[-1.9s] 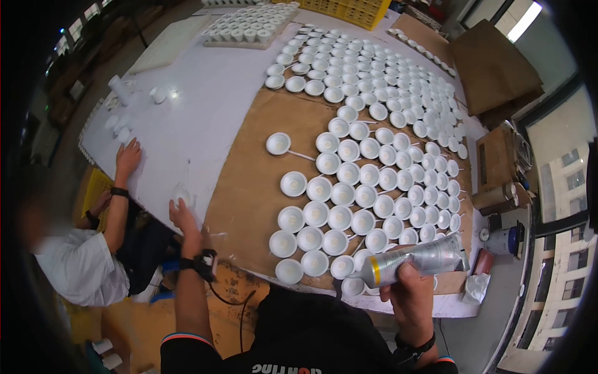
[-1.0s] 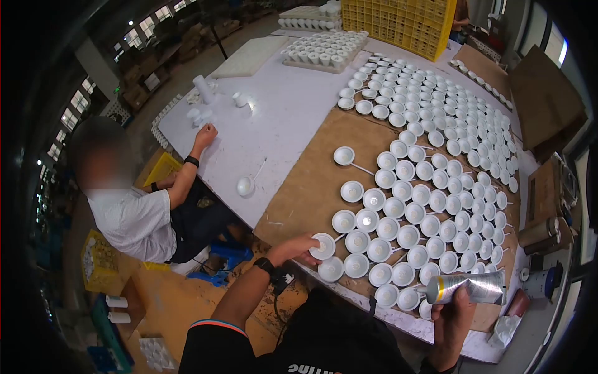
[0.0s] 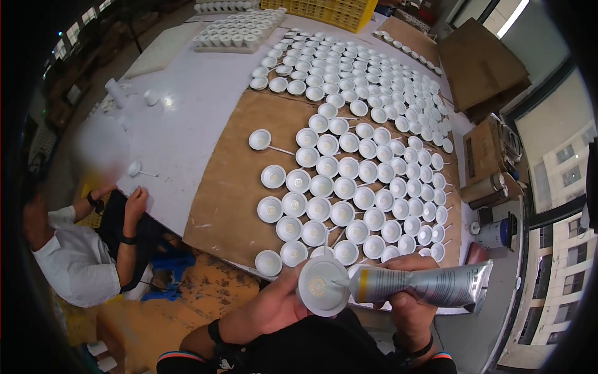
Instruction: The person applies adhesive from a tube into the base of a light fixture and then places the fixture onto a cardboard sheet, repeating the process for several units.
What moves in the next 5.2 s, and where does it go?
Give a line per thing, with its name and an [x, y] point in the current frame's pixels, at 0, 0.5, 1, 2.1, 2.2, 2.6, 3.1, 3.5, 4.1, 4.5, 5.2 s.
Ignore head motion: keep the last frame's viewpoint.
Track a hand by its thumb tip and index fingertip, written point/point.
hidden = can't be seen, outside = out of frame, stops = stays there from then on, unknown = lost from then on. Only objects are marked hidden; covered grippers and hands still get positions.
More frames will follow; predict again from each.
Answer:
silver adhesive tube: [420, 284] [414, 282] [410, 284] [412, 278] [405, 273] [400, 262] [392, 242] [375, 234] [381, 227] [423, 254] [419, 281]
white round light fixture: [323, 286] [319, 286] [319, 290] [335, 268] [334, 269] [337, 272] [255, 230] [189, 185] [178, 169] hidden hidden
white round light fixture: [270, 209] [270, 209] [270, 209] [270, 209] [270, 209] [270, 209] [270, 209] [270, 209] [269, 209] [259, 222] [317, 283]
left hand: [293, 265]/[327, 263] [300, 268]/[337, 268] [301, 270]/[336, 268] [297, 261]/[322, 242] [294, 258]/[325, 247] [297, 258]/[337, 251] [242, 224]/[272, 214] [175, 182]/[191, 180] [267, 208]/[262, 201] [260, 219]/[261, 220] [290, 259]/[331, 259]
right hand: [393, 298]/[395, 264] [376, 295]/[388, 259] [370, 296]/[381, 261] [365, 301]/[369, 277] [363, 293]/[365, 266] [358, 268]/[365, 245] [379, 246]/[375, 228] [359, 232]/[359, 220] [367, 227]/[366, 216] [412, 255]/[403, 242] [400, 288]/[397, 260]

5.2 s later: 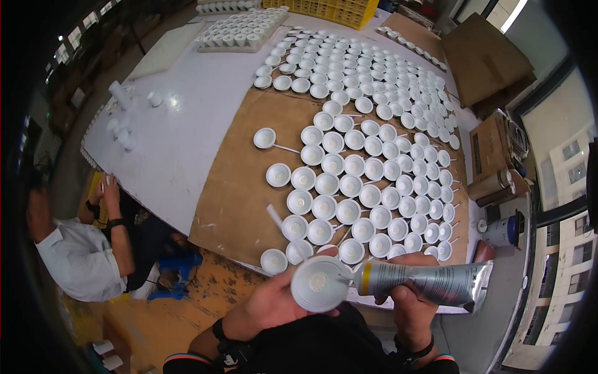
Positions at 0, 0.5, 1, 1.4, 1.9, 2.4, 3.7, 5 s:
silver adhesive tube: [422, 282] [415, 289] [410, 294] [410, 299] [413, 299] [416, 299] [420, 263] [401, 247]
white round light fixture: [320, 283] [325, 295] [322, 301] [321, 307] [325, 303] [328, 286] [310, 269] [228, 214]
left hand: [292, 259]/[335, 259] [297, 269]/[340, 277] [299, 275]/[340, 280] [299, 277]/[341, 283] [300, 273]/[338, 274] [300, 280]/[321, 248] [304, 265]/[319, 244] [230, 216]/[241, 216]
right hand: [403, 290]/[401, 261] [372, 299]/[382, 266] [366, 302]/[377, 270] [368, 306]/[378, 274] [370, 303]/[385, 273] [370, 297]/[377, 276] [399, 265]/[404, 245] [384, 251]/[385, 233]

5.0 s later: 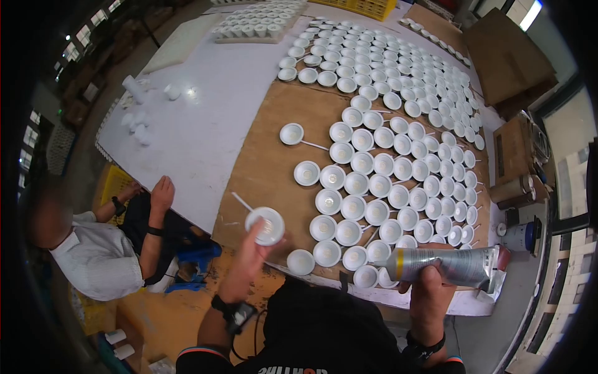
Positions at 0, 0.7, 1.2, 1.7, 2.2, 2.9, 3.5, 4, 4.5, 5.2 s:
silver adhesive tube: [441, 266] [429, 235] [449, 247] [453, 272] [462, 283] [452, 302] [446, 310] [449, 320] [444, 321] [432, 284]
white round light fixture: [264, 226] [194, 135] [194, 135] [194, 135] hidden hidden hidden hidden hidden hidden
white round light fixture: [306, 173] [306, 173] [297, 190] [320, 251] [362, 279] [377, 314] [376, 333] [381, 331] [392, 331] [410, 331]
left hand: [259, 220]/[270, 219] [292, 175]/[288, 166] [301, 190]/[300, 189] [323, 245]/[330, 241] [323, 254]/[359, 252] [342, 284]/[374, 282] [341, 294]/[376, 290] [338, 294]/[369, 282] unknown
right hand: [427, 270]/[425, 249] [414, 234]/[415, 222] [437, 245]/[433, 234] [448, 276]/[437, 257] [455, 288]/[446, 265] [416, 306]/[423, 280] [407, 317]/[420, 286] [408, 318]/[421, 295] [404, 331]/[413, 313] [401, 295]/[404, 276]

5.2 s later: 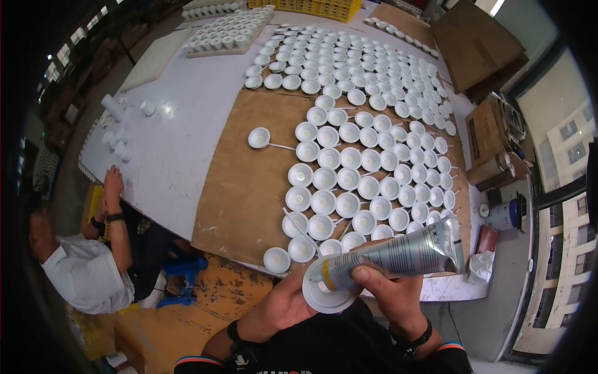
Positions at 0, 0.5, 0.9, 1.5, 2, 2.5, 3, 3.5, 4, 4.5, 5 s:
silver adhesive tube: [391, 257] [376, 246] [353, 238] [388, 250] [420, 261] [417, 272] [415, 281] [407, 276] [405, 276] [408, 282] [411, 284]
white round light fixture: [329, 285] [208, 227] [181, 181] [178, 168] [178, 168] [178, 168] [178, 168] [178, 168] hidden hidden hidden
white round light fixture: [277, 260] [278, 262] [279, 263] [280, 265] [262, 291] [292, 287] [321, 291] [326, 292] [327, 290] [328, 288] [322, 284]
left hand: [302, 265]/[338, 262] [238, 236]/[263, 228] [177, 191]/[189, 191] [282, 263]/[279, 252] [267, 291]/[266, 289] [267, 258]/[308, 260] [295, 272]/[327, 268] [296, 271]/[330, 270] [299, 270]/[332, 268] [299, 271]/[331, 267] [293, 269]/[325, 259]
right hand: [356, 270]/[360, 252] [347, 255]/[352, 235] [326, 244]/[334, 225] [366, 256]/[367, 238] [404, 267]/[398, 251] [399, 283]/[395, 257] [373, 295]/[382, 259] [364, 288]/[374, 255] [364, 287]/[369, 255] [363, 291]/[372, 264] [364, 284]/[373, 260]

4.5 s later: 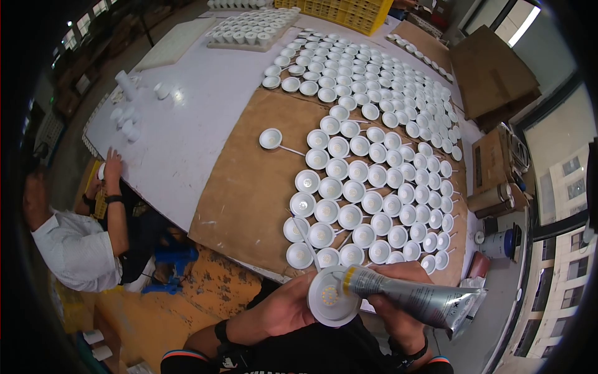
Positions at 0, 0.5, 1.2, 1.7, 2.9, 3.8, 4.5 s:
silver adhesive tube: [413, 296] [415, 298] [412, 308] [398, 280] [376, 232] [376, 236] [370, 230]
white round light fixture: [335, 296] [330, 292] [329, 281] [333, 283] [210, 183] [215, 187] [209, 195]
left hand: [305, 276]/[336, 276] [300, 274]/[330, 268] [299, 282]/[324, 248] [305, 271]/[338, 255] [202, 183]/[215, 180] [206, 179]/[225, 179] [205, 196]/[205, 195]
right hand: [370, 302]/[381, 277] [370, 295]/[382, 272] [370, 315]/[378, 297] [353, 288]/[365, 263] [362, 229]/[367, 218] [365, 233]/[367, 225] [359, 229]/[362, 222]

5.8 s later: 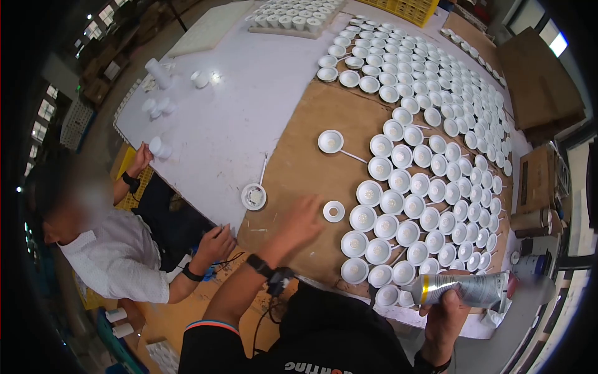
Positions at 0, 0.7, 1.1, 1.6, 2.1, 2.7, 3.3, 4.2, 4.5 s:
silver adhesive tube: [462, 290] [458, 288] [455, 290] [465, 302] [482, 322] [481, 342] [466, 351] stops
white round light fixture: [353, 244] [353, 244] [353, 244] [353, 244] [350, 247] [374, 314] [393, 342] [393, 347] [391, 342]
white reflector ring: [334, 211] [250, 191] [253, 194] [254, 196] hidden hidden hidden hidden hidden
left hand: [319, 220]/[319, 198] [261, 203]/[248, 184] [263, 205]/[247, 183] [315, 231]/[310, 220] [345, 244]/[339, 237] [360, 312]/[382, 293] [372, 322]/[403, 323] [374, 327]/[406, 331] [372, 327]/[403, 322]
right hand: [454, 292]/[448, 273] [450, 289]/[447, 271] [447, 293]/[442, 274] [462, 309]/[451, 286] [483, 330]/[470, 307] [470, 354]/[468, 321] [435, 356]/[452, 330] [427, 350]/[448, 329] [433, 346]/[448, 334]

